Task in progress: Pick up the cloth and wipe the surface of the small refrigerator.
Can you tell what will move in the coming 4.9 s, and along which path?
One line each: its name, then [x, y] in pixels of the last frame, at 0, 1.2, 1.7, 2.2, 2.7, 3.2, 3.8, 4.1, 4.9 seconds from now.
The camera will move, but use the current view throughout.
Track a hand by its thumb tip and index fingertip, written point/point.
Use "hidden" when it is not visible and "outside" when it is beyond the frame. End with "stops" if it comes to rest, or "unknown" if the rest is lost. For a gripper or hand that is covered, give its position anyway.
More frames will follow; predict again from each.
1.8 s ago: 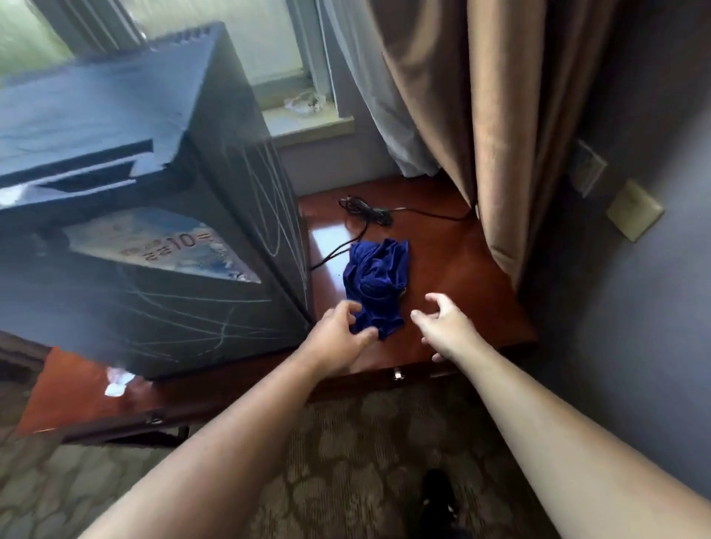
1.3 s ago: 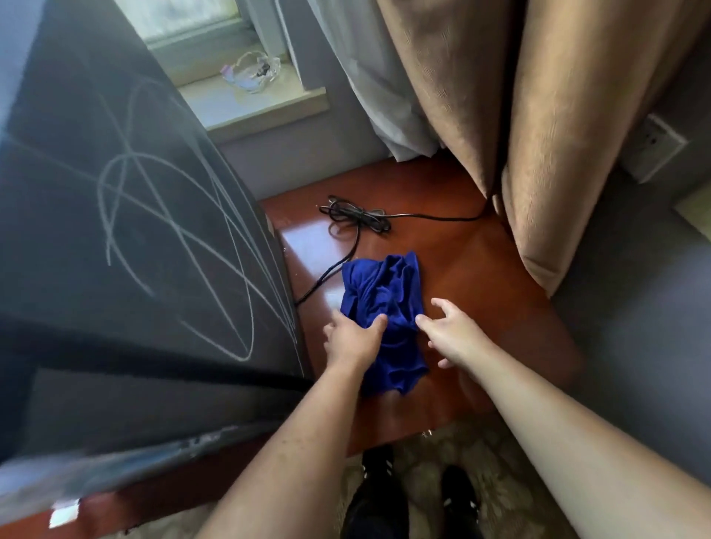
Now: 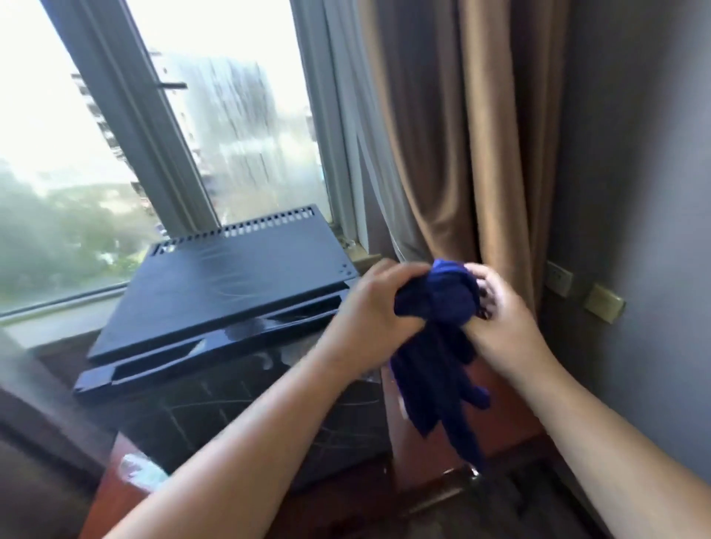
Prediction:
dark blue cloth: [439, 333] [328, 261] [317, 249] [303, 279] [161, 318] [200, 257] [226, 278] [245, 281] [277, 251]
left hand: [407, 311]/[424, 264] [290, 240]/[300, 218] [284, 232]/[290, 217] [269, 285]/[278, 261] [122, 325]/[139, 297] [171, 254]/[182, 236] [200, 290]/[212, 270] [218, 287]/[224, 272] [256, 251]/[263, 239]
right hand: [437, 303]/[446, 265] [301, 242]/[301, 215] [295, 230]/[294, 214] [290, 284]/[271, 255] [138, 318]/[132, 282] [194, 254]/[192, 231] [224, 284]/[213, 256] [237, 278]/[221, 253] [276, 248]/[263, 227]

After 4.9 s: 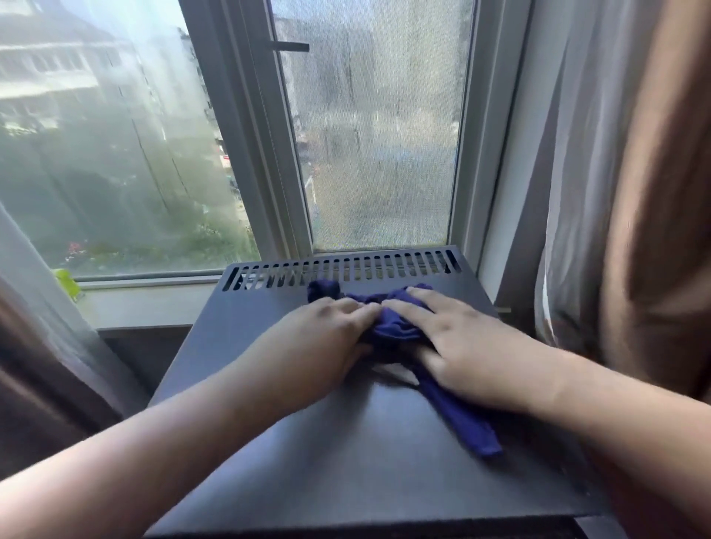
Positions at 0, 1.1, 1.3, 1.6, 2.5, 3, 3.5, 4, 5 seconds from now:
dark blue cloth: [398, 331] [273, 276] [229, 279] [207, 319] outside outside outside outside outside
left hand: [371, 340]/[382, 312] [239, 279]/[249, 269] [203, 288]/[218, 282] [177, 337]/[200, 322] outside/[305, 513] outside outside outside outside
right hand: [404, 340]/[385, 291] [266, 279]/[262, 243] [234, 285]/[227, 256] [211, 330]/[205, 297] outside/[310, 514] outside/[423, 530] outside outside outside

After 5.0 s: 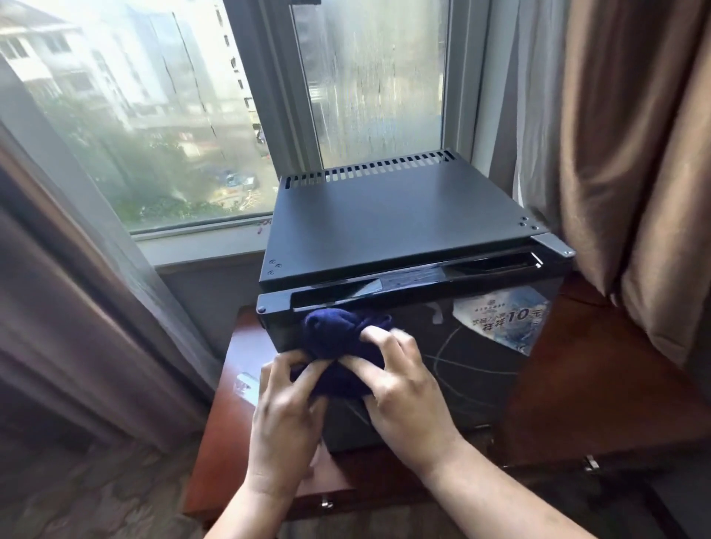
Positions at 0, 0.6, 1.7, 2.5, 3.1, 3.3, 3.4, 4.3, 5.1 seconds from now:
dark blue cloth: [337, 350] [383, 355] [476, 395] [451, 380] [533, 412] [504, 411] [472, 414] [359, 384] [528, 410]
left hand: [315, 404]/[326, 358] [350, 386]/[359, 329] [444, 420]/[452, 356] [432, 405]/[445, 349] [508, 420]/[518, 375] [473, 424]/[484, 378] [446, 422]/[457, 380] [346, 391]/[349, 382] [509, 406]/[509, 392]
right hand: [362, 382]/[347, 357] [401, 388]/[386, 348] [476, 418]/[473, 380] [468, 406]/[466, 365] [530, 423]/[526, 392] [500, 425]/[499, 390] [472, 425]/[472, 390] [371, 402]/[377, 369] [529, 406]/[532, 381]

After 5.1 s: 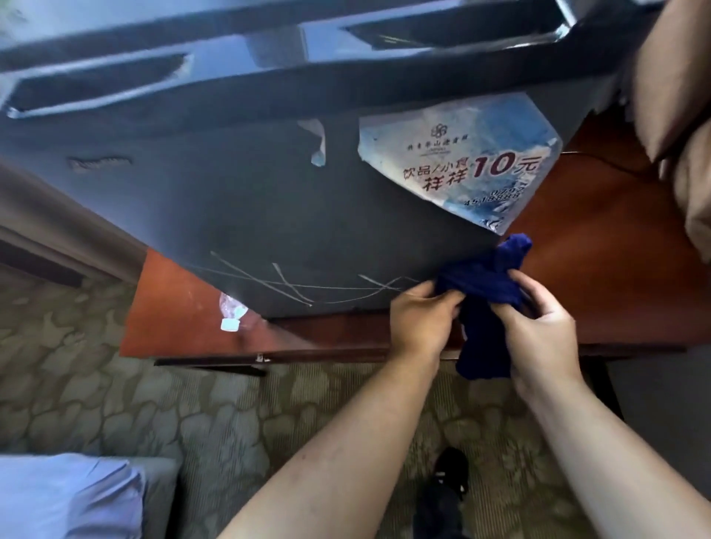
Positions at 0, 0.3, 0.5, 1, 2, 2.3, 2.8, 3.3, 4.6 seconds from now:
dark blue cloth: [484, 302] [428, 308] [357, 308] [178, 275] [419, 314] [472, 313] [326, 314] [260, 320] [359, 332]
left hand: [462, 294]/[466, 279] [403, 298]/[404, 287] [334, 298]/[335, 287] [140, 253]/[146, 251] [399, 299]/[402, 300] [451, 299]/[454, 300] [293, 297]/[292, 289] [235, 303]/[240, 300] [329, 325]/[329, 311]
right hand: [487, 298]/[503, 268] [433, 301]/[447, 286] [362, 302]/[378, 285] [189, 281]/[209, 260] [428, 309]/[445, 295] [478, 302]/[506, 280] [327, 309]/[347, 301] [267, 317]/[282, 309] [360, 329]/[367, 320]

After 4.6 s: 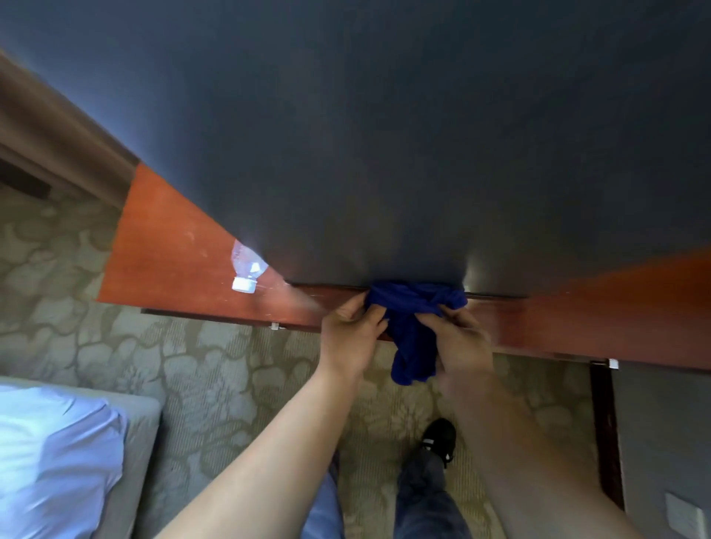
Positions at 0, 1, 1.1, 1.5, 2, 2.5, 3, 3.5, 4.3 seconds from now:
dark blue cloth: [412, 320] [440, 318] [488, 322] [498, 324] [291, 309] [443, 326] outside outside [664, 260]
left hand: [376, 306]/[378, 289] [418, 304]/[419, 287] [460, 306]/[458, 291] [465, 306]/[463, 289] [259, 280]/[273, 279] [405, 299]/[383, 257] outside outside [650, 257]/[663, 253]
right hand: [413, 316]/[424, 307] [457, 318]/[463, 298] [500, 321]/[506, 298] [509, 321]/[519, 296] [311, 299]/[308, 292] [472, 307]/[486, 266] outside outside [684, 266]/[667, 232]

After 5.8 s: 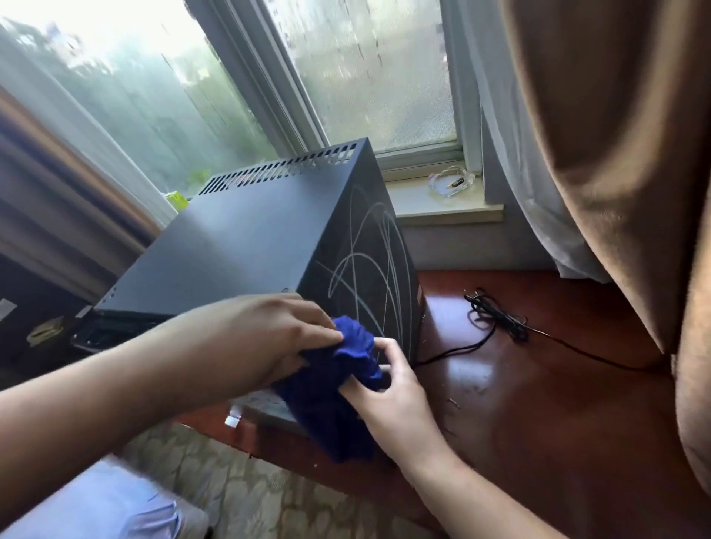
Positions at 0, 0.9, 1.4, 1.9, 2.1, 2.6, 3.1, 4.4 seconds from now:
dark blue cloth: [330, 383] [381, 237] [371, 280] [394, 219] [397, 231] [390, 328] [394, 411] [405, 397]
left hand: [310, 352]/[336, 345] [372, 189]/[384, 191] [351, 225]/[358, 228] [379, 160]/[389, 168] [381, 183]/[391, 189] [369, 283]/[372, 281] [409, 466]/[388, 411] [425, 438]/[423, 428]
right hand: [330, 372]/[351, 352] [373, 219]/[395, 210] [379, 268]/[380, 247] [395, 204]/[402, 198] [401, 220]/[405, 211] [387, 323]/[393, 315] [406, 395]/[391, 400] [403, 398]/[406, 374]

